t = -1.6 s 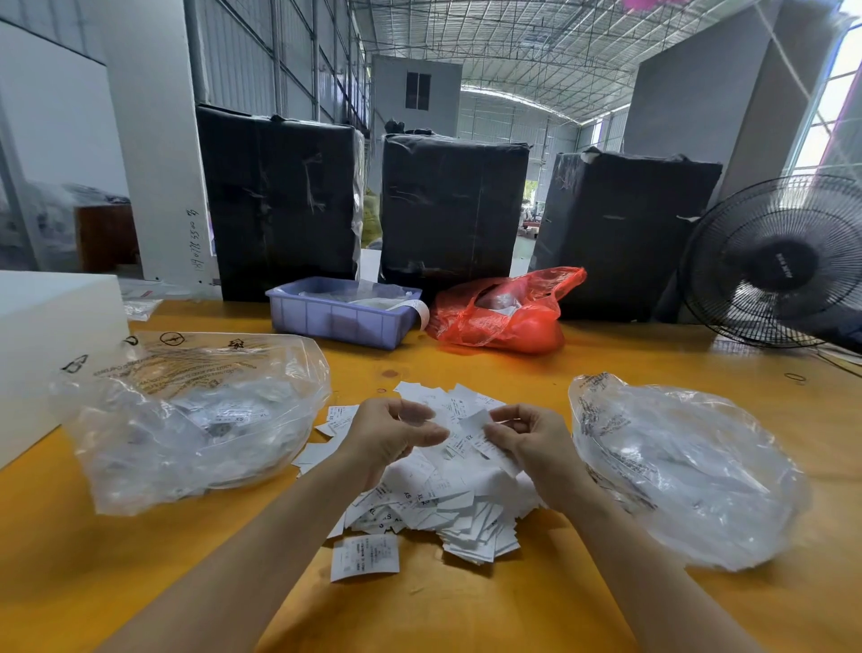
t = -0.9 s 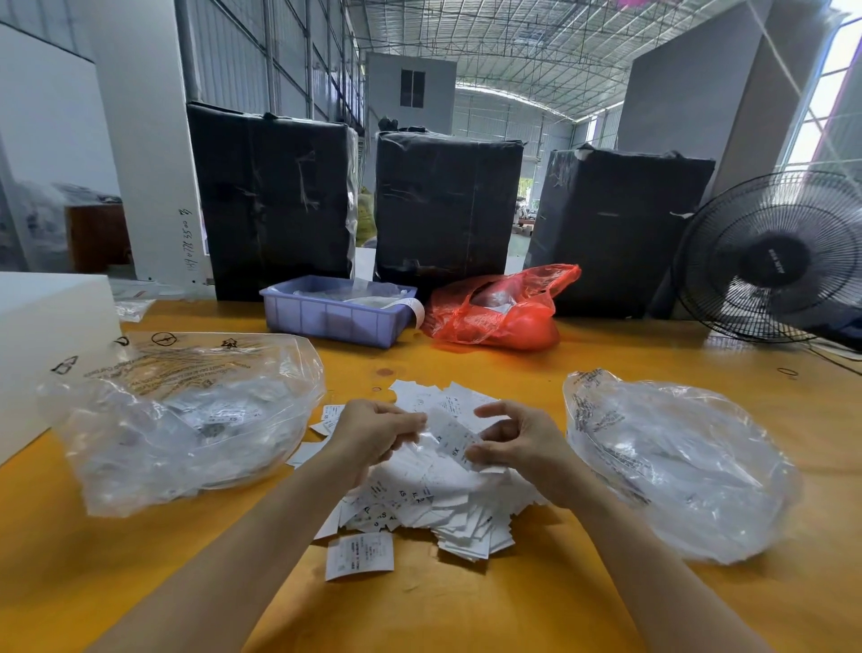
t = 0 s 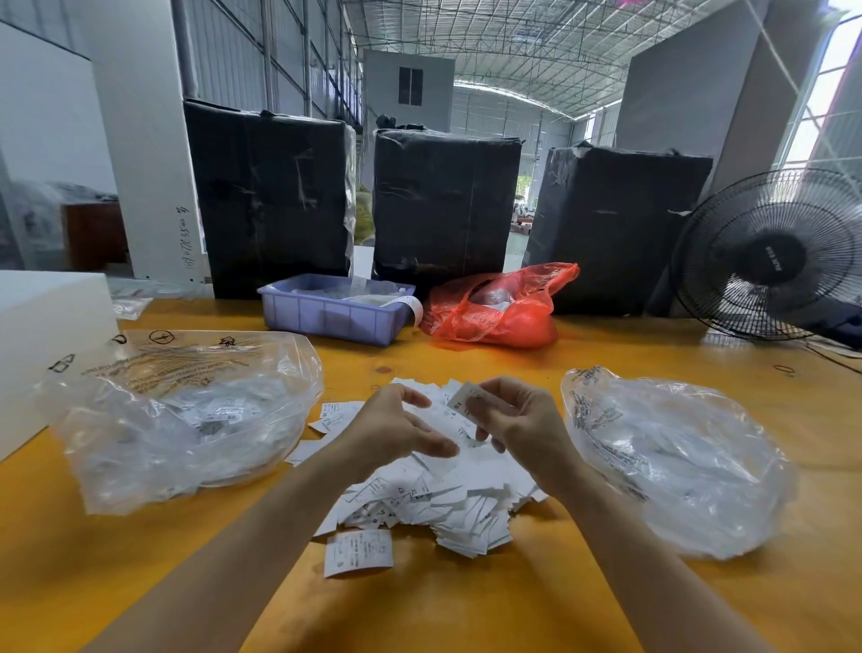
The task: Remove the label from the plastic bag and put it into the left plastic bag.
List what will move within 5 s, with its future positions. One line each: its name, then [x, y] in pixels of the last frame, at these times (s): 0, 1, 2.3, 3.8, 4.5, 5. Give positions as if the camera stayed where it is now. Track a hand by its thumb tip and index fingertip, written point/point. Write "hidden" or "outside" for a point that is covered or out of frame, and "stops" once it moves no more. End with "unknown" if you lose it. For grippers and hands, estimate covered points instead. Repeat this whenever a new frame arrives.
white printed label: [471, 401] [482, 403] [442, 431] [436, 443] [502, 399] [477, 412]
small clear plastic sleeve: [428, 420] [428, 399] [430, 418] [444, 404] [441, 419] [441, 425]
left hand: [458, 455]/[432, 407] [443, 406]/[419, 389] [422, 374]/[415, 388] [438, 387]/[440, 390] [452, 433]/[435, 420] [449, 438]/[436, 423]
right hand: [466, 400]/[464, 400] [474, 397]/[484, 377] [441, 421]/[439, 428] [422, 437]/[424, 443] [489, 401]/[509, 367] [462, 415]/[469, 399]

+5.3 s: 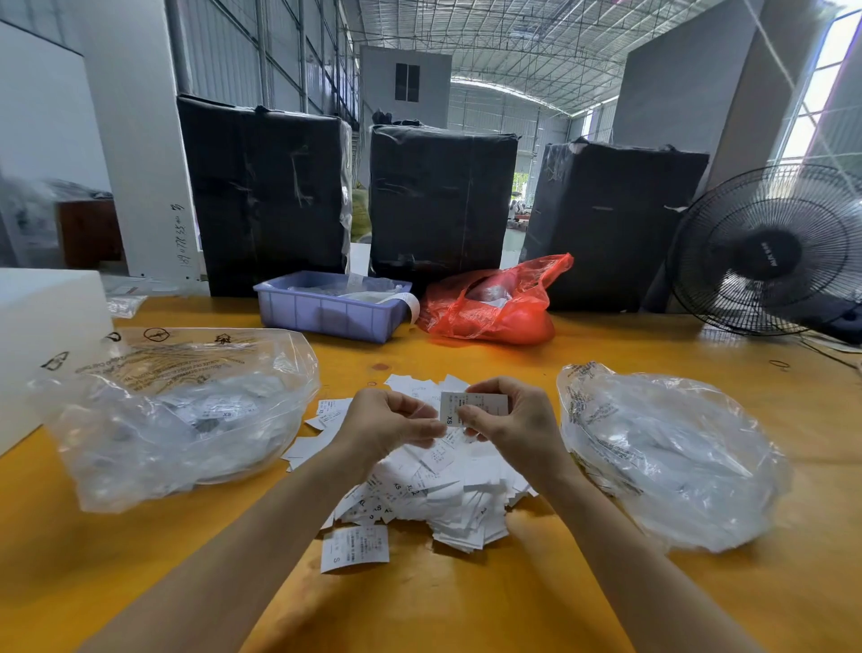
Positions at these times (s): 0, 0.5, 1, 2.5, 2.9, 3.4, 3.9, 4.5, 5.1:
white printed label: [473, 408] [465, 419] [478, 403] [472, 412] [476, 404] [460, 424] [457, 440] [444, 418] [442, 428]
left hand: [447, 433]/[434, 420] [440, 432]/[433, 418] [438, 421]/[437, 417] [437, 417]/[437, 415] [437, 420]/[438, 417] [441, 421]/[441, 418] [449, 429]/[449, 426] [439, 398]/[436, 408] [446, 391]/[443, 400]
right hand: [458, 410]/[465, 394] [450, 426]/[456, 411] [462, 405]/[470, 393] [466, 415]/[469, 404] [471, 409]/[475, 397] [454, 427]/[454, 419] [446, 446]/[456, 416] [463, 403]/[461, 380] [455, 407]/[451, 396]

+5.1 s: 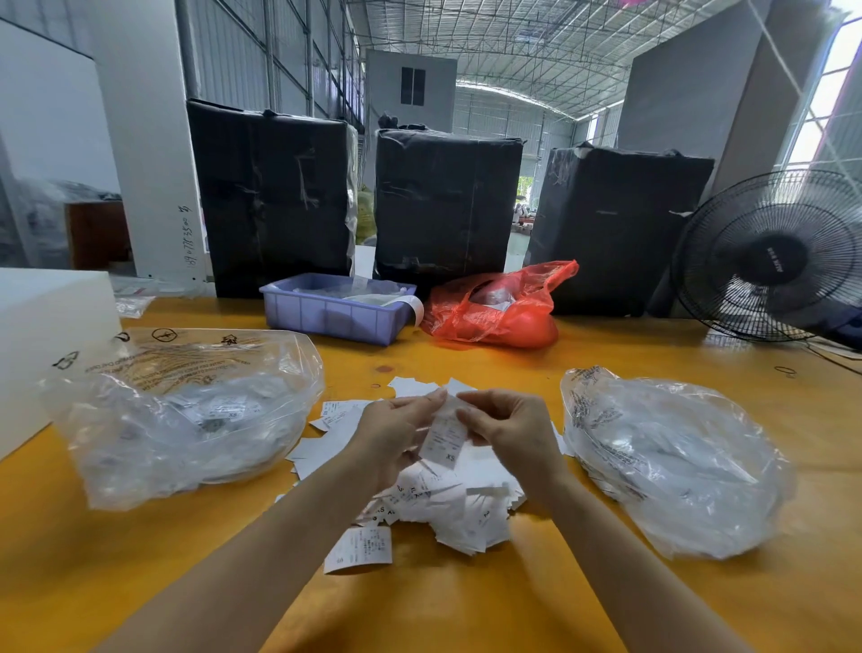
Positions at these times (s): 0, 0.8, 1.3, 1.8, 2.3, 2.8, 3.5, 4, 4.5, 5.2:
white printed label: [446, 431] [220, 382] [222, 406] stops
small clear plastic sleeve: [446, 431] [220, 382] [222, 406] stops
small clear plastic sleeve: hidden hidden hidden hidden hidden [517, 377] [460, 417] [411, 392] [430, 401] [433, 407]
left hand: [450, 394]/[447, 403] [209, 370]/[200, 372] [360, 358]/[354, 352] [436, 432]/[430, 417] [442, 433]/[437, 419] [470, 377]/[474, 407] [466, 421]/[458, 417] [407, 389]/[409, 393] [430, 402]/[427, 401] [439, 398]/[437, 402]
right hand: [458, 410]/[455, 399] [464, 414]/[457, 407] [641, 443]/[649, 446] [649, 433]/[649, 442] [657, 434]/[655, 444] [537, 379]/[526, 376] [457, 415]/[463, 423] [413, 460]/[440, 446] [478, 400]/[480, 391] [469, 406]/[473, 398]

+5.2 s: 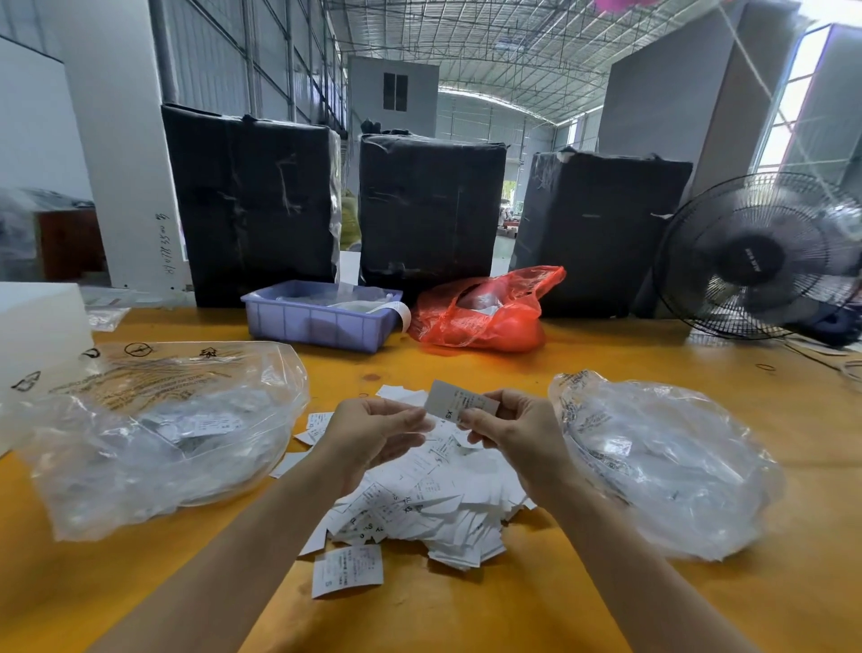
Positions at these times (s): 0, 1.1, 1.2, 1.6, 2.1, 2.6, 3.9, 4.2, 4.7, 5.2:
white printed label: [459, 404] [468, 400] [466, 401] [464, 404] [451, 426] [449, 445] [478, 402] [470, 411] [462, 416] [464, 428]
small clear plastic sleeve: [423, 417] [425, 412] [425, 413] [428, 413] [430, 418] [434, 427] [436, 413] [436, 413] [439, 413] [445, 424]
left hand: [429, 408]/[427, 412] [429, 401]/[428, 407] [429, 404]/[428, 408] [431, 402]/[434, 410] [432, 406]/[431, 410] [439, 412]/[438, 414] [434, 406]/[437, 409] [434, 405]/[437, 409] [434, 408]/[438, 411] [441, 420]/[445, 422]
right hand: [460, 415]/[464, 407] [473, 411]/[475, 407] [471, 412]/[472, 408] [467, 413]/[471, 410] [459, 439]/[460, 436] [455, 458]/[457, 455] [479, 409]/[472, 376] [473, 413]/[464, 389] [473, 423]/[455, 404] [464, 422]/[458, 404]

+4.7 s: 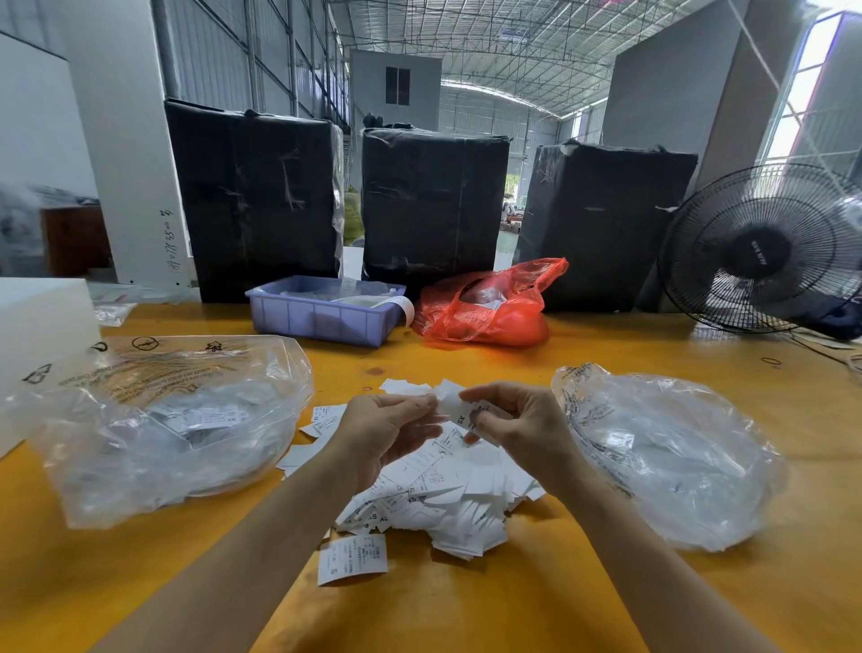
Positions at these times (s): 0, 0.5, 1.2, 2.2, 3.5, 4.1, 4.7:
white printed label: [465, 408] [467, 420] [454, 418] [453, 422] [336, 362] [273, 390] [210, 417]
small clear plastic sleeve: [442, 405] [448, 416] [448, 419] [453, 422] [336, 362] [273, 390] [210, 417]
left hand: [437, 400]/[441, 403] [444, 412]/[448, 414] [448, 410]/[447, 413] [447, 410]/[439, 416] [332, 359]/[333, 363] [235, 363]/[222, 346] [413, 410]/[411, 392]
right hand: [475, 415]/[458, 396] [467, 414]/[460, 396] [458, 416]/[473, 384] [462, 412]/[463, 364] [472, 416]/[461, 414] [612, 394]/[602, 395] [623, 404]/[630, 438]

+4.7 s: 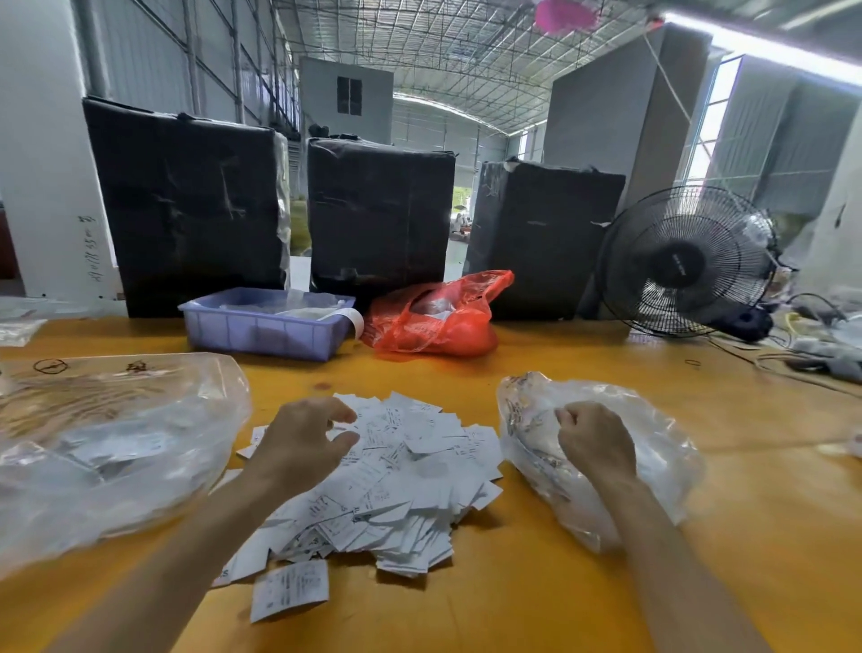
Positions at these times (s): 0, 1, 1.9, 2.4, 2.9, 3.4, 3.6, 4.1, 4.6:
white printed label: hidden hidden hidden hidden hidden [414, 475] [422, 466] [417, 422] [416, 430]
small clear plastic sleeve: hidden [386, 434] [381, 422] [369, 430] [370, 434] [368, 434] [371, 436] [383, 447] [390, 451]
left hand: [358, 426]/[356, 408] [383, 413]/[379, 424] [380, 402]/[380, 405] [372, 425]/[362, 425] [370, 423]/[366, 428] [369, 425]/[365, 430] [370, 427]/[370, 432] [385, 441]/[387, 445] [394, 449]/[396, 454]
right hand: [563, 409]/[569, 442] [387, 427]/[386, 437] [367, 457]/[374, 458] [417, 475]/[424, 452] [423, 442]/[425, 440] [402, 474]/[408, 462] [419, 449]/[420, 449] [418, 406]/[410, 403] [414, 414]/[408, 411]

